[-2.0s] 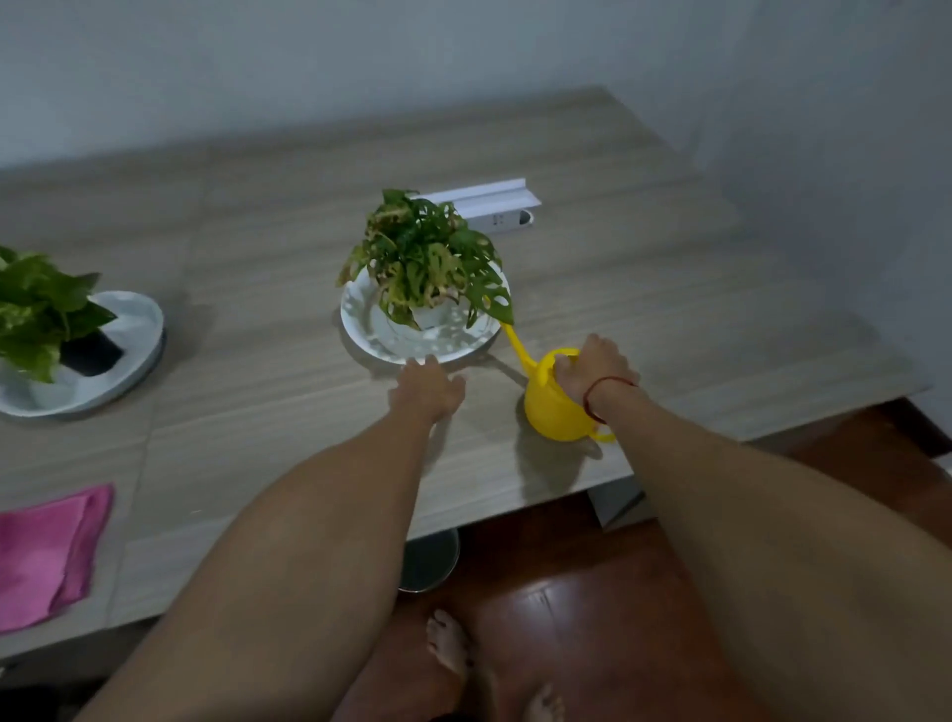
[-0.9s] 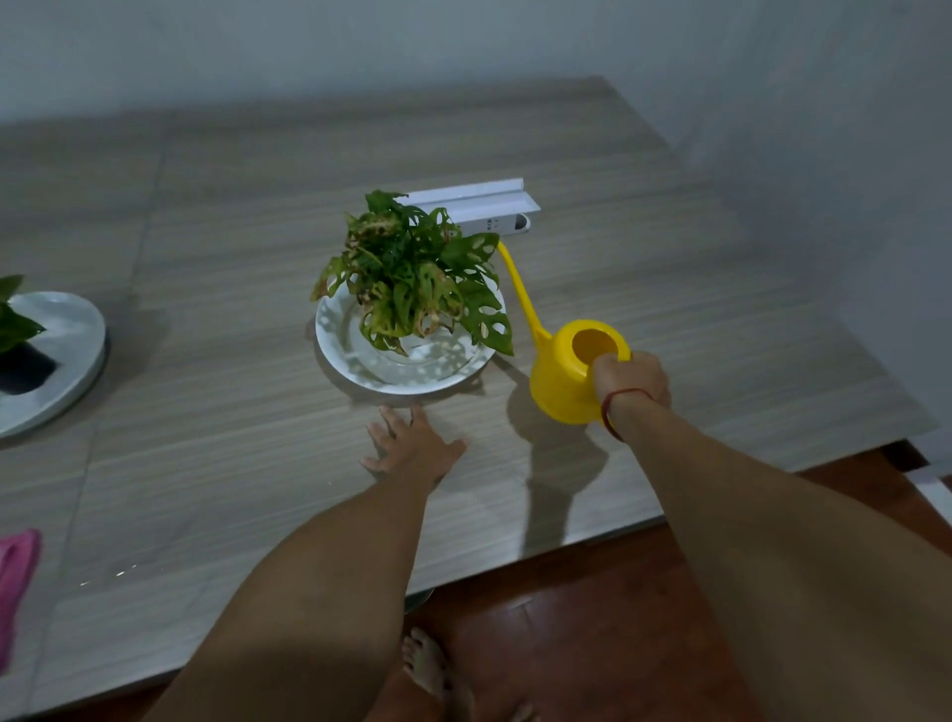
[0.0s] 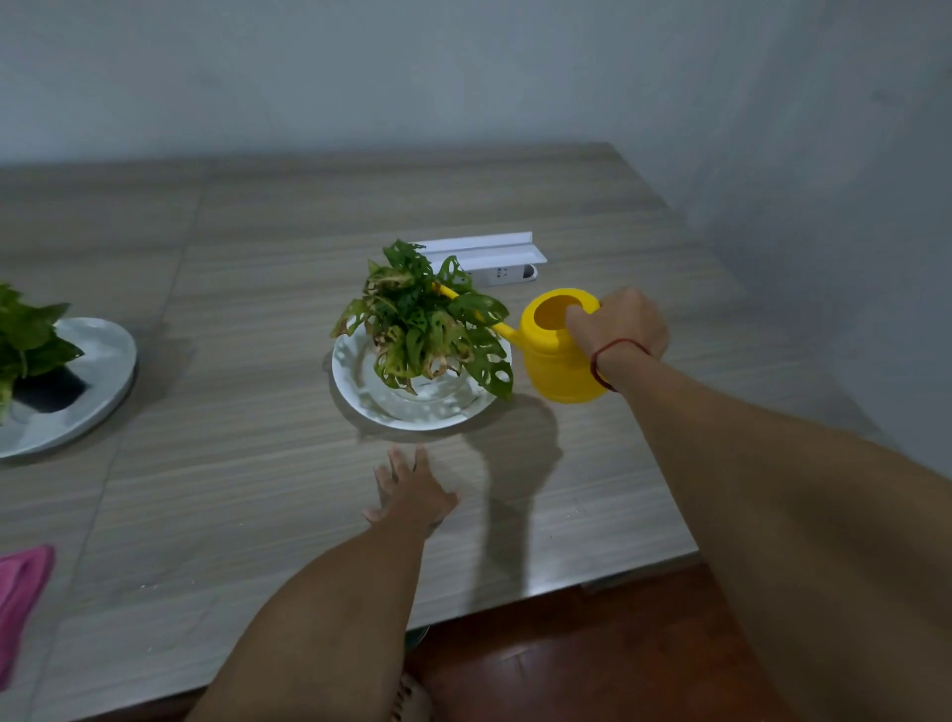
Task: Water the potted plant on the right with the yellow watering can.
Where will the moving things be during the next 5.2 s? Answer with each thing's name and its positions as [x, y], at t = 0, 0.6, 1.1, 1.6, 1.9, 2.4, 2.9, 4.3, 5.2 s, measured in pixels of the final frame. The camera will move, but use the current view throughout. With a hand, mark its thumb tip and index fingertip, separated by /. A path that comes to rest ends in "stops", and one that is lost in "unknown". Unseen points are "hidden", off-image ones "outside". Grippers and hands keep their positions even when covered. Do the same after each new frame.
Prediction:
yellow watering can: [561, 348] [561, 331] [574, 324] [574, 318] [571, 300] [558, 321] [557, 315] [568, 323] [559, 326]
right hand: [574, 309]/[594, 323] [572, 290]/[594, 295] [583, 280]/[607, 284] [583, 272]/[605, 277] [580, 255]/[601, 251] [567, 273]/[591, 276] [565, 269]/[588, 269] [581, 276]/[600, 275] [570, 279]/[589, 278]

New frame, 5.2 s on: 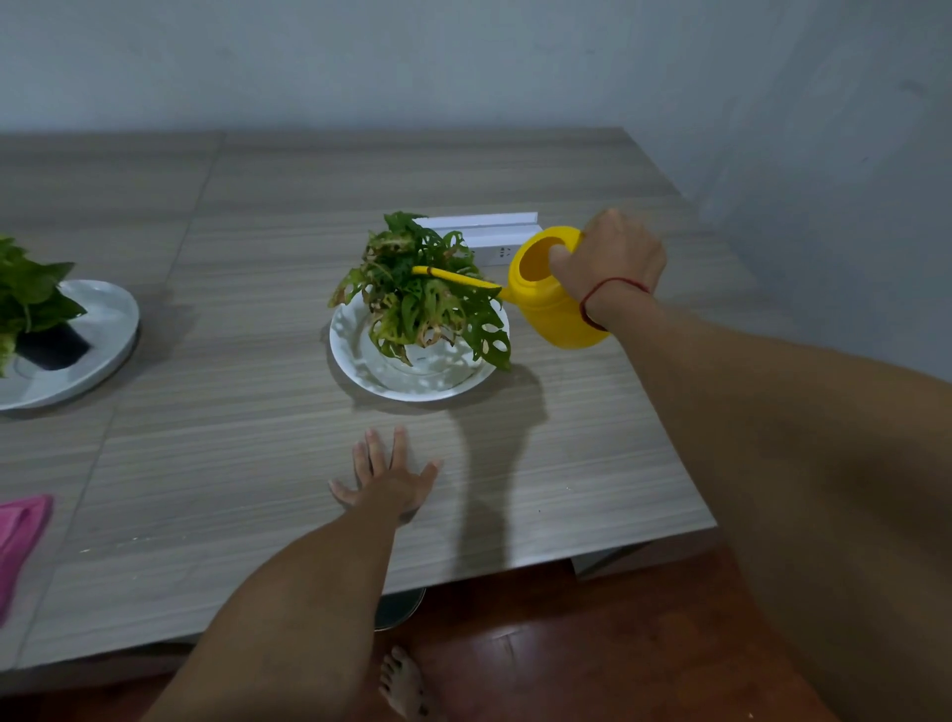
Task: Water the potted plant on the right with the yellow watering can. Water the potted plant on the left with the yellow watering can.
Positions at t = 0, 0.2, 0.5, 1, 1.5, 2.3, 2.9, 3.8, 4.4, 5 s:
yellow watering can: [552, 293] [555, 304] [575, 302] [549, 311] [563, 299] [552, 340] [365, 385] [124, 293] [132, 252] [97, 225]
left hand: [438, 462]/[399, 432] [440, 462]/[399, 431] [440, 462]/[399, 432] [441, 462]/[400, 433] [441, 462]/[400, 433] [434, 457]/[399, 429] [269, 437]/[229, 436] [134, 411]/[87, 407] [163, 422]/[101, 417] [164, 425]/[104, 416]
right hand: [565, 247]/[585, 247] [565, 261]/[583, 262] [591, 259]/[608, 259] [556, 265]/[576, 268] [576, 253]/[596, 254] [567, 298]/[586, 316] [378, 336]/[393, 363] [122, 251]/[143, 268] [105, 204]/[149, 205] [55, 177]/[90, 165]

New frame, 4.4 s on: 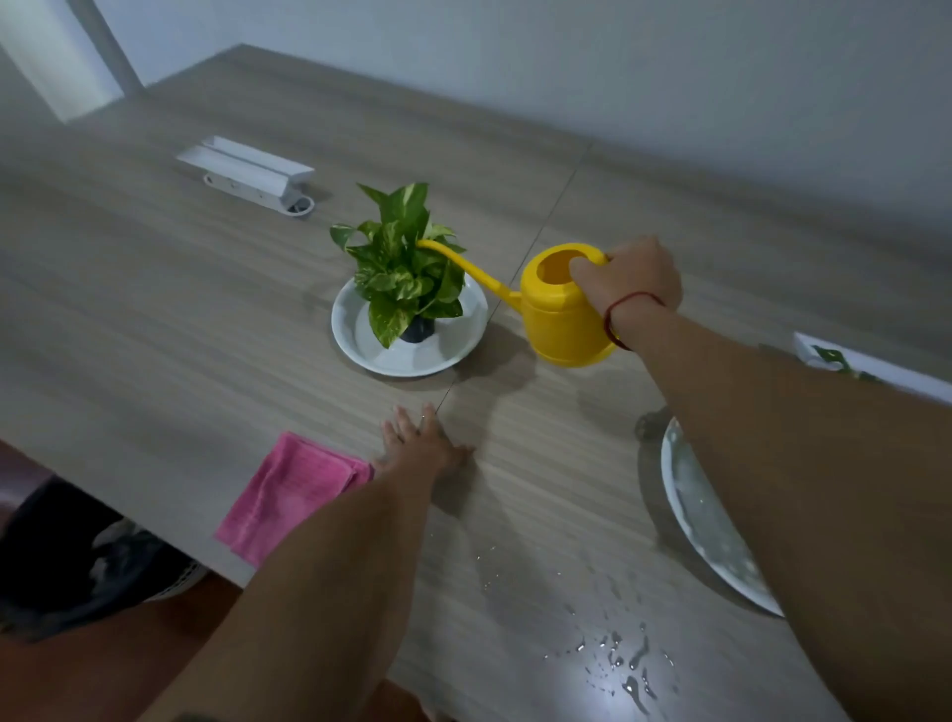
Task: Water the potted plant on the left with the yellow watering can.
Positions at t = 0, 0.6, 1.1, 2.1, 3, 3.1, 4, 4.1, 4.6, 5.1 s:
yellow watering can: [562, 308] [555, 276] [556, 256] [560, 236] [554, 230] [552, 229] [561, 245] [567, 244] [560, 249] [556, 242]
right hand: [576, 260]/[599, 264] [555, 224]/[581, 215] [561, 203]/[585, 187] [571, 177]/[594, 155] [563, 170]/[588, 147] [560, 170]/[586, 145] [568, 187]/[597, 164] [573, 189]/[597, 167] [567, 194]/[591, 176] [562, 190]/[589, 171]

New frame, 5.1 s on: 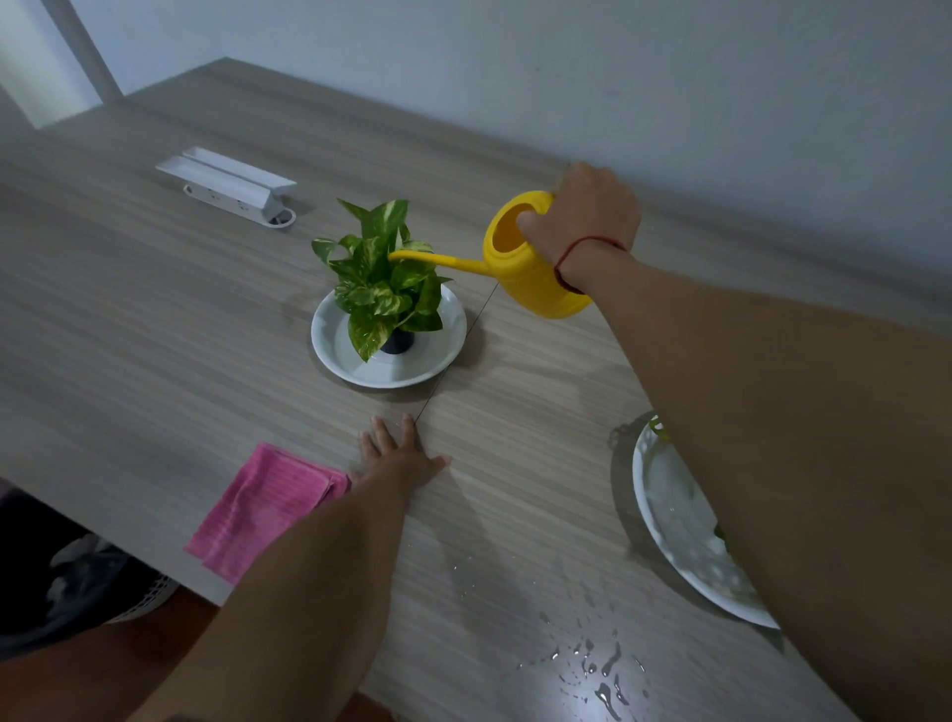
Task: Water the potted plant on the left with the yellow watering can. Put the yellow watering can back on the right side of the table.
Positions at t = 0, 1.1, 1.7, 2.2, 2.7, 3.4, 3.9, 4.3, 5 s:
yellow watering can: [530, 260] [527, 258] [526, 272] [511, 354] [663, 411] outside outside outside outside
left hand: [452, 459]/[405, 417] [452, 459]/[406, 417] [452, 459]/[407, 416] [451, 456]/[405, 417] [516, 400]/[475, 374] outside/[827, 685] outside/[803, 719] outside/[795, 711] [689, 656]/[629, 600]
right hand: [535, 212]/[560, 195] [532, 207]/[559, 190] [533, 222]/[556, 215] [549, 318]/[561, 346] [699, 361]/[693, 400] outside outside outside outside/[868, 690]

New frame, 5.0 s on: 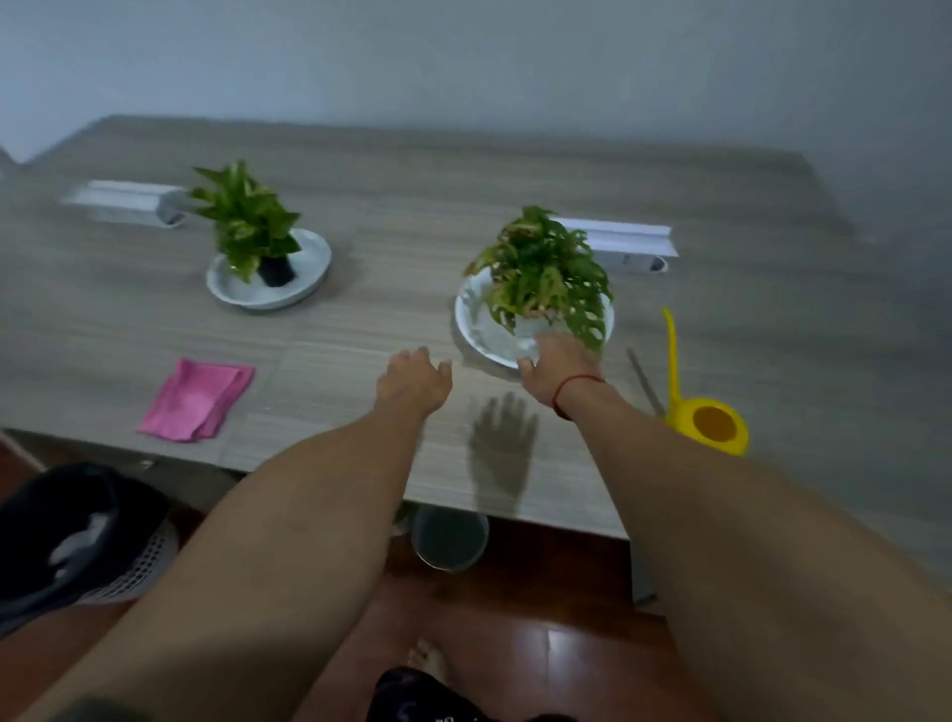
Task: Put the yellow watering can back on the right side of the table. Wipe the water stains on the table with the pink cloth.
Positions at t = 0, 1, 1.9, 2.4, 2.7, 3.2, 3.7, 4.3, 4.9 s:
pink cloth: [196, 399] [214, 406] [282, 399] [288, 383] [295, 394] [289, 381] [369, 391] [336, 416] [343, 411]
left hand: [445, 359]/[420, 352] [177, 393]/[163, 400] [201, 371]/[193, 376] [199, 374]/[192, 356] [197, 374]/[191, 356] [199, 374]/[192, 355] [231, 357]/[229, 342] [227, 383]/[222, 368] [231, 391]/[221, 373]
right hand: [521, 353]/[538, 339] [209, 398]/[206, 402] [268, 372]/[294, 359] [230, 378]/[248, 347] [240, 391]/[253, 359] [228, 378]/[246, 347] [329, 377]/[343, 353] [291, 412]/[299, 381] [298, 398]/[312, 371]

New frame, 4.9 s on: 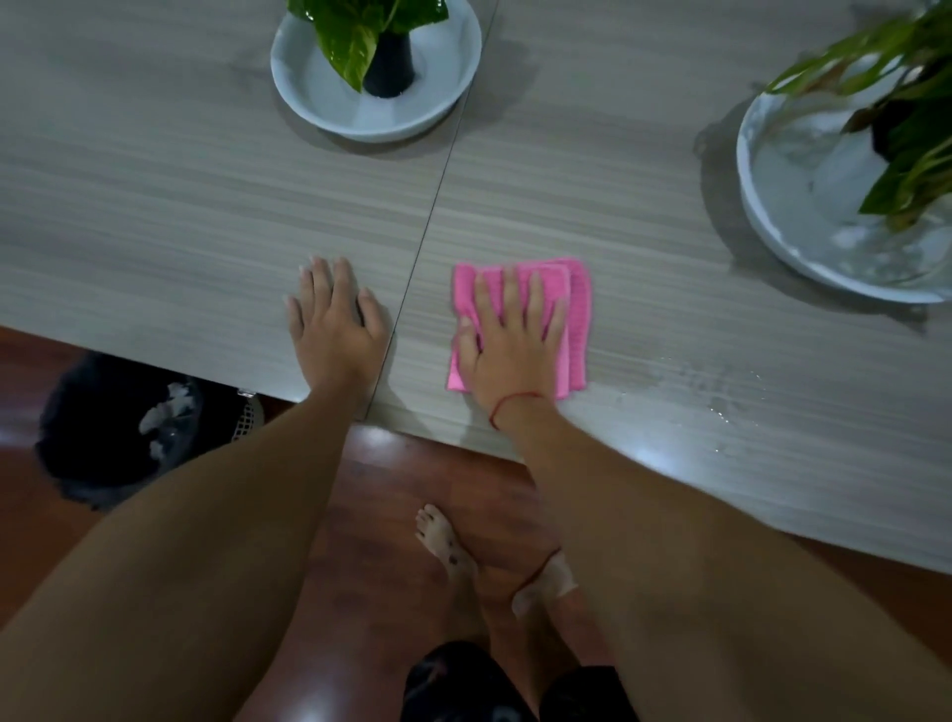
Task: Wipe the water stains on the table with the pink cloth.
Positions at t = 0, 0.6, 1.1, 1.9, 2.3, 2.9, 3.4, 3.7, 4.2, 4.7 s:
pink cloth: [519, 329] [608, 334] [539, 289] [468, 198] [413, 221] [431, 193] [643, 238] [559, 246] [723, 325] [586, 316]
left hand: [357, 295]/[333, 261] [397, 315]/[384, 281] [329, 236]/[311, 208] [310, 211]/[298, 180] [305, 216]/[289, 182] [307, 214]/[291, 179] [396, 221]/[375, 191] [394, 225]/[377, 191] [476, 256]/[466, 220] [475, 265]/[459, 231]
right hand: [471, 318]/[488, 270] [557, 325]/[571, 280] [491, 272]/[504, 232] [426, 186]/[439, 152] [367, 232]/[368, 191] [376, 188]/[390, 152] [628, 242]/[658, 208] [498, 230]/[520, 198] [660, 310]/[692, 272] [526, 323]/[536, 279]

